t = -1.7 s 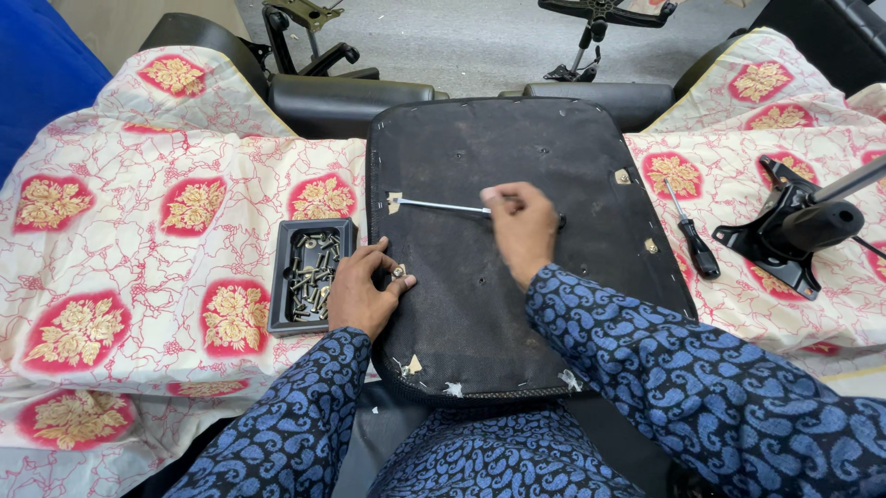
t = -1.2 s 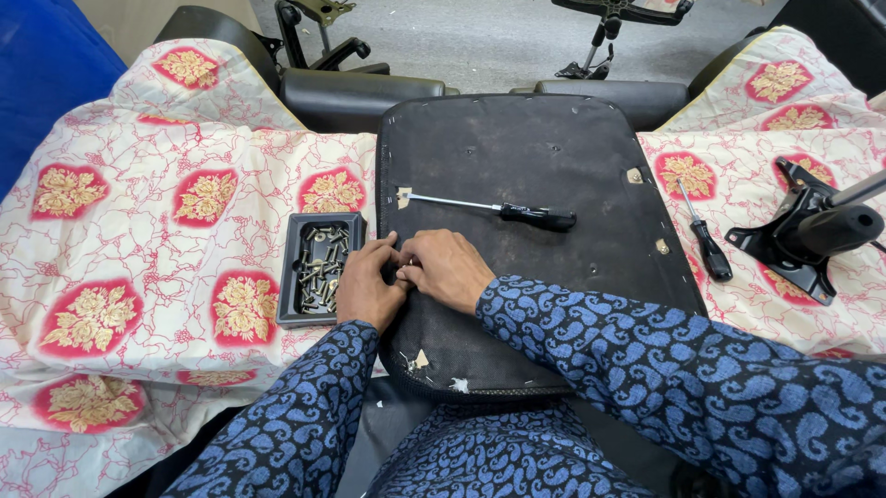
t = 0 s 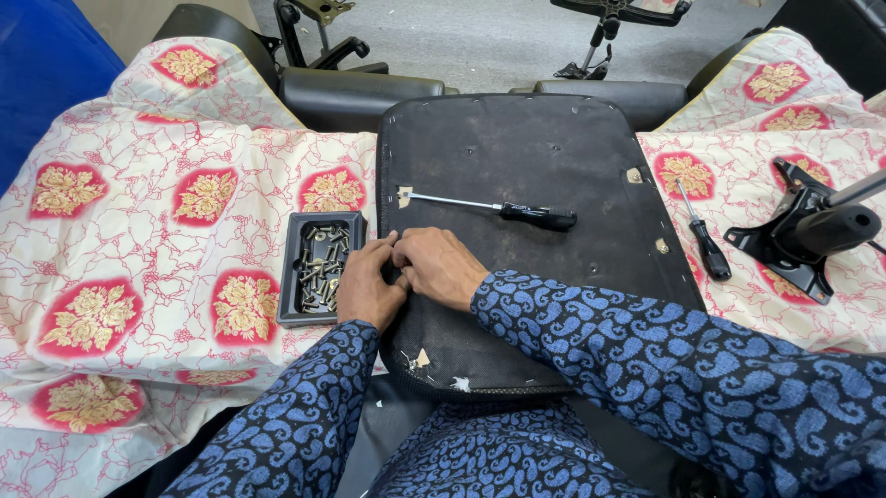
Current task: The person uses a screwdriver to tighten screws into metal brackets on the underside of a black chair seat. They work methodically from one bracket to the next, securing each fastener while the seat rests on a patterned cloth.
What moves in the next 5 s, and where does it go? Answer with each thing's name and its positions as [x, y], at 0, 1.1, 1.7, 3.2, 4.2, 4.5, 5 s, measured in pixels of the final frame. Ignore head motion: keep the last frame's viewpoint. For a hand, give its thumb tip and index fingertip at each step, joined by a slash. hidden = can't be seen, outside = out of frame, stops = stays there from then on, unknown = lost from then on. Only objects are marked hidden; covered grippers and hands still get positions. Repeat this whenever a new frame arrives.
large black-handled screwdriver: [498, 208] [498, 208] [498, 208] [498, 205] [481, 274] [481, 279] [477, 300]
left hand: [406, 280]/[398, 255] [407, 273]/[400, 262] [408, 273]/[398, 261] [401, 331]/[393, 309] [412, 370]/[400, 336] [410, 368]/[404, 340] [412, 365]/[406, 347]
right hand: [409, 273]/[402, 264] [406, 265]/[403, 257] [406, 258]/[398, 252] [543, 232]/[540, 199] [519, 222]/[515, 175] [519, 233]/[513, 185] [498, 264]/[495, 213]

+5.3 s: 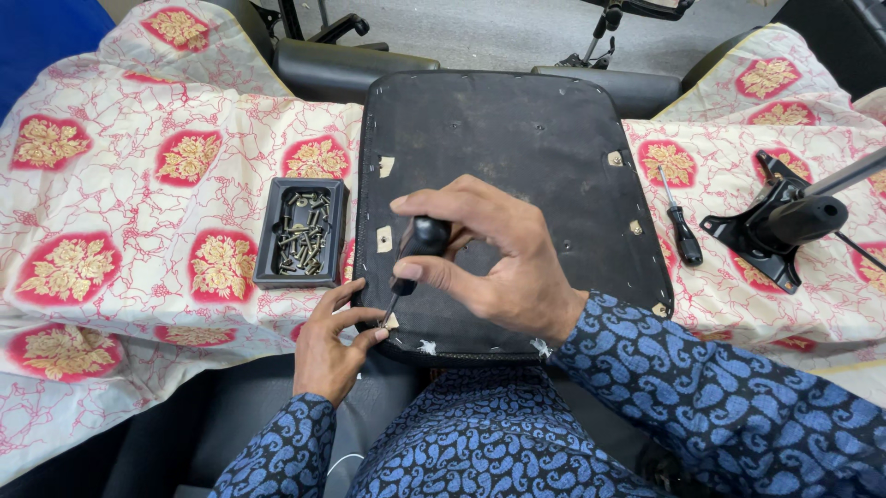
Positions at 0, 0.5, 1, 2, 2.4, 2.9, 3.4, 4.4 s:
large black-handled screwdriver: [411, 268] [380, 285] [367, 279] [390, 281] [377, 276] [378, 263] [374, 266] [372, 275]
right hand: [407, 267]/[401, 208] [365, 322]/[364, 255] [363, 300]/[347, 248] [396, 287]/[378, 234] [396, 272]/[364, 234] [387, 241]/[369, 200] [372, 240]/[357, 204] [367, 256]/[345, 222]

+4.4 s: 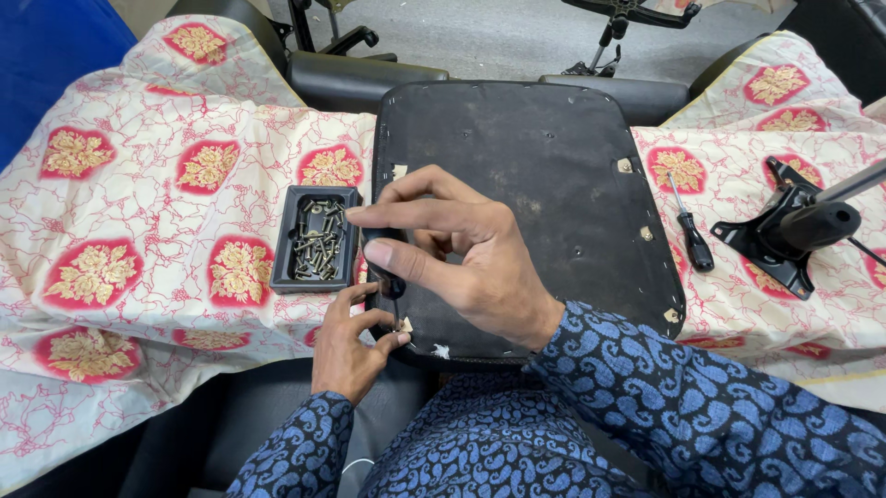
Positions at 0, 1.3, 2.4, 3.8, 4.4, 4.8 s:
large black-handled screwdriver: [388, 273] [381, 261] [378, 249] [389, 238] [397, 242] [387, 244]
right hand: [382, 255]/[362, 221] [375, 244]/[350, 219] [380, 224]/[348, 207] [402, 207]/[374, 186] [406, 211]/[376, 194] [405, 225]/[371, 199]

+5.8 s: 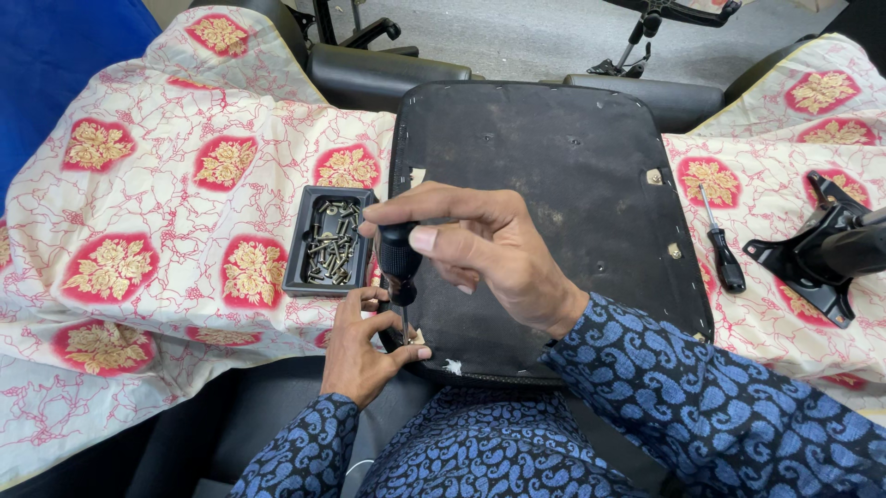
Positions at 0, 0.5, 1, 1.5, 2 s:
right hand: [415, 242]/[384, 223] [410, 239]/[381, 226] [420, 227]/[389, 217] [407, 247]/[383, 212] [397, 257]/[374, 233]

